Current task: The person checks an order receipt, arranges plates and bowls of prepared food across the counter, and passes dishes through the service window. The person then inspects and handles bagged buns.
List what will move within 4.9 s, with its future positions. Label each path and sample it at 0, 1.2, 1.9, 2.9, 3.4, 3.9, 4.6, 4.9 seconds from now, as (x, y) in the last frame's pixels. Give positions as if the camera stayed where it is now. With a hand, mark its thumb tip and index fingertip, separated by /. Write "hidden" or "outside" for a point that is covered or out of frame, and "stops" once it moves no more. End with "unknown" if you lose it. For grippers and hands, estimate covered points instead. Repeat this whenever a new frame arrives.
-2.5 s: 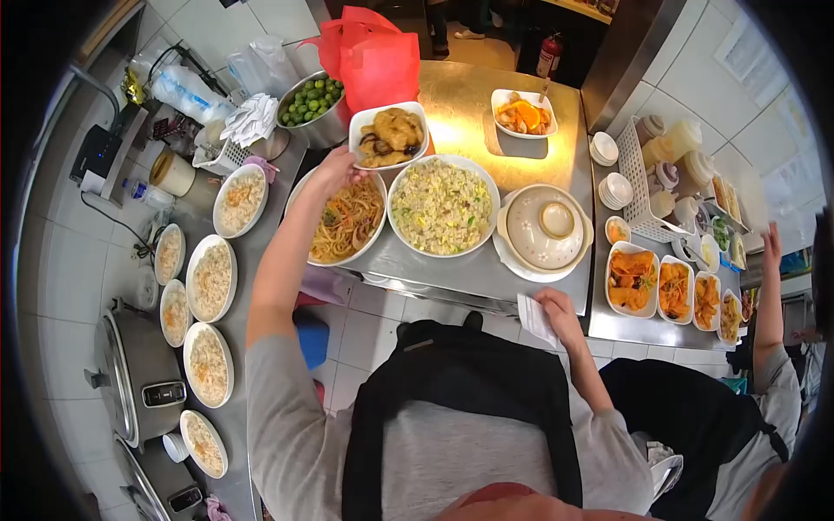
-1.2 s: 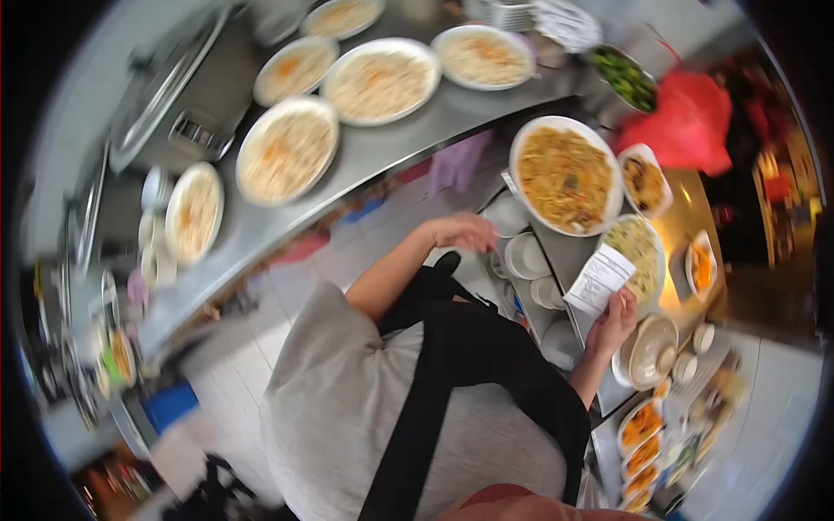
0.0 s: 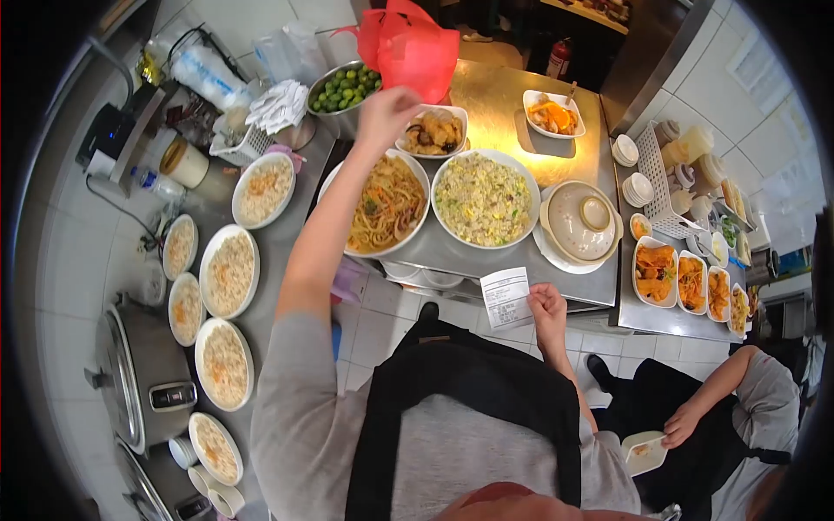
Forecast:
white paper order receipt: (506, 298) (402, 186) (382, 236) (448, 251) (367, 236) (334, 204) (347, 190) (340, 187)
small serving spoon: (424, 108) (451, 103) stops
left hand: (419, 108)/(415, 102) (386, 209)/(389, 169) (380, 265)/(364, 227) (445, 270)/(433, 245) (359, 249)/(342, 223) (324, 216)/(310, 192) (336, 204)/(325, 178) (327, 205)/(315, 176)
right hand: (528, 296)/(529, 291) (425, 182)/(431, 166) (412, 237)/(407, 211) (486, 279)/(468, 257) (466, 271)/(451, 257) (425, 228)/(412, 216) (431, 235)/(420, 223) (436, 241)/(423, 228)

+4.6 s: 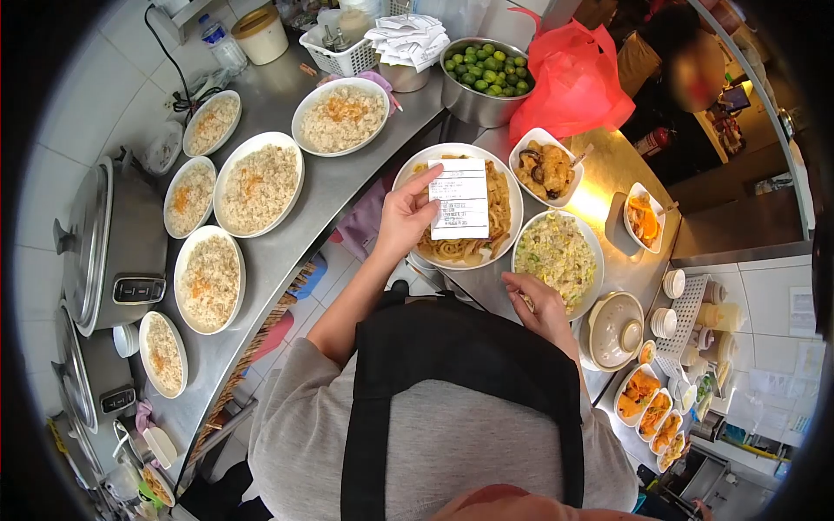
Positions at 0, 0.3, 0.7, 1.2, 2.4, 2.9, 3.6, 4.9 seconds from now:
white paper order receipt: (459, 198) (454, 190) (451, 192) (408, 166) outside hidden hidden hidden
left hand: (439, 204)/(442, 168) (429, 199)/(433, 160) (419, 204)/(425, 163) (380, 189)/(373, 153) (280, 237)/(267, 208) (280, 246)/(277, 222) (392, 201)/(397, 189) (364, 275)/(352, 257)
right hand: (515, 295)/(512, 278) (515, 302)/(512, 284) (580, 275)/(577, 254) unknown

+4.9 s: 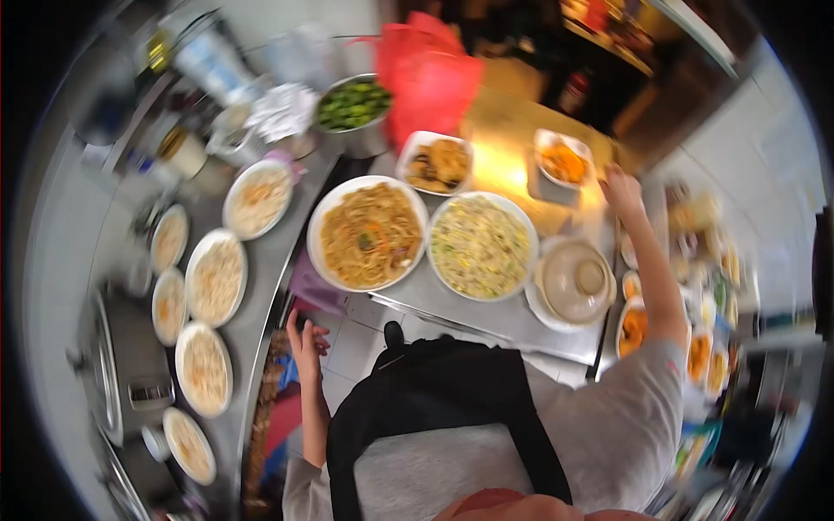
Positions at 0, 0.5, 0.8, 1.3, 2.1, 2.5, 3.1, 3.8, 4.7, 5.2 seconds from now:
small white plate of garlic rice: (168, 238) (168, 238) (168, 238) (168, 238) (168, 238) (168, 238) (168, 238) (168, 238) (174, 237) (208, 188)
left hand: (306, 322)/(297, 310) (308, 390)/(292, 380) (273, 430)/(270, 424) (232, 475)/(226, 472) (248, 448)/(239, 441) (333, 455)/(327, 455) (228, 427)/(227, 427) (220, 411)/(215, 409) (164, 344)/(169, 338) (159, 380)/(160, 377)
right hand: (600, 181)/(605, 170) (287, 294)/(263, 275) (259, 405)/(250, 396) (229, 458)/(232, 463) (283, 228)/(281, 239) (253, 259)/(260, 255) (233, 280)/(241, 260) (237, 275)/(246, 259) (189, 219)/(190, 218) (219, 154)/(221, 145)

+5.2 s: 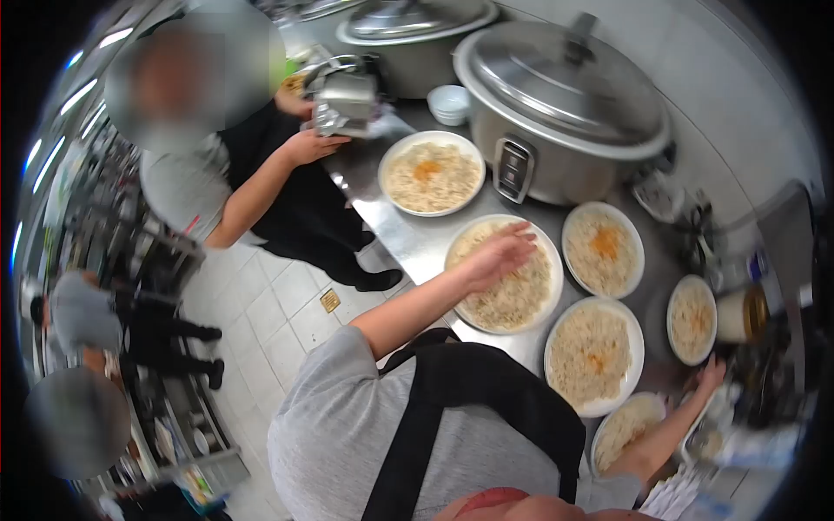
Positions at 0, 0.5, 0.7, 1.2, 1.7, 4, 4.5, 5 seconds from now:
medium white plate of garlic rice: (602, 250) (602, 250) (605, 251) (640, 263) (647, 283) (644, 267) stops
left hand: (523, 242)/(528, 224) (567, 215)/(567, 219) (588, 225)/(587, 231) (623, 240)/(626, 249) (626, 313)/(641, 286) unknown
right hand: (712, 352)/(718, 354) (675, 371)/(673, 372) (589, 415)/(586, 416) (550, 393)/(574, 388) (504, 457)/(492, 452) unknown

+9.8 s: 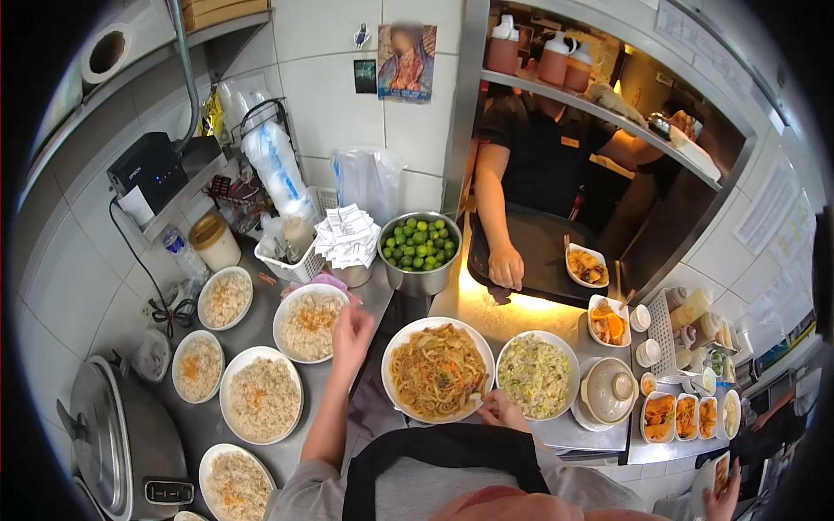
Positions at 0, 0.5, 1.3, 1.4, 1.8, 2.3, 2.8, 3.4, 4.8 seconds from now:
left hand: (369, 317)/(357, 299) (397, 407)/(386, 385) (397, 388)/(391, 373) (394, 380)/(394, 372) (401, 382)/(404, 376) (399, 386)/(396, 372) (402, 395)/(381, 374) (396, 391)/(386, 372) (401, 395)/(388, 372)
right hand: (482, 412)/(487, 405) (548, 423)/(546, 418) (561, 421)/(556, 418) (578, 428)/(579, 417) (605, 419)/(611, 404) (523, 451)/(530, 444) (502, 432)/(501, 420) (520, 409)/(518, 392) (567, 422)/(567, 428)

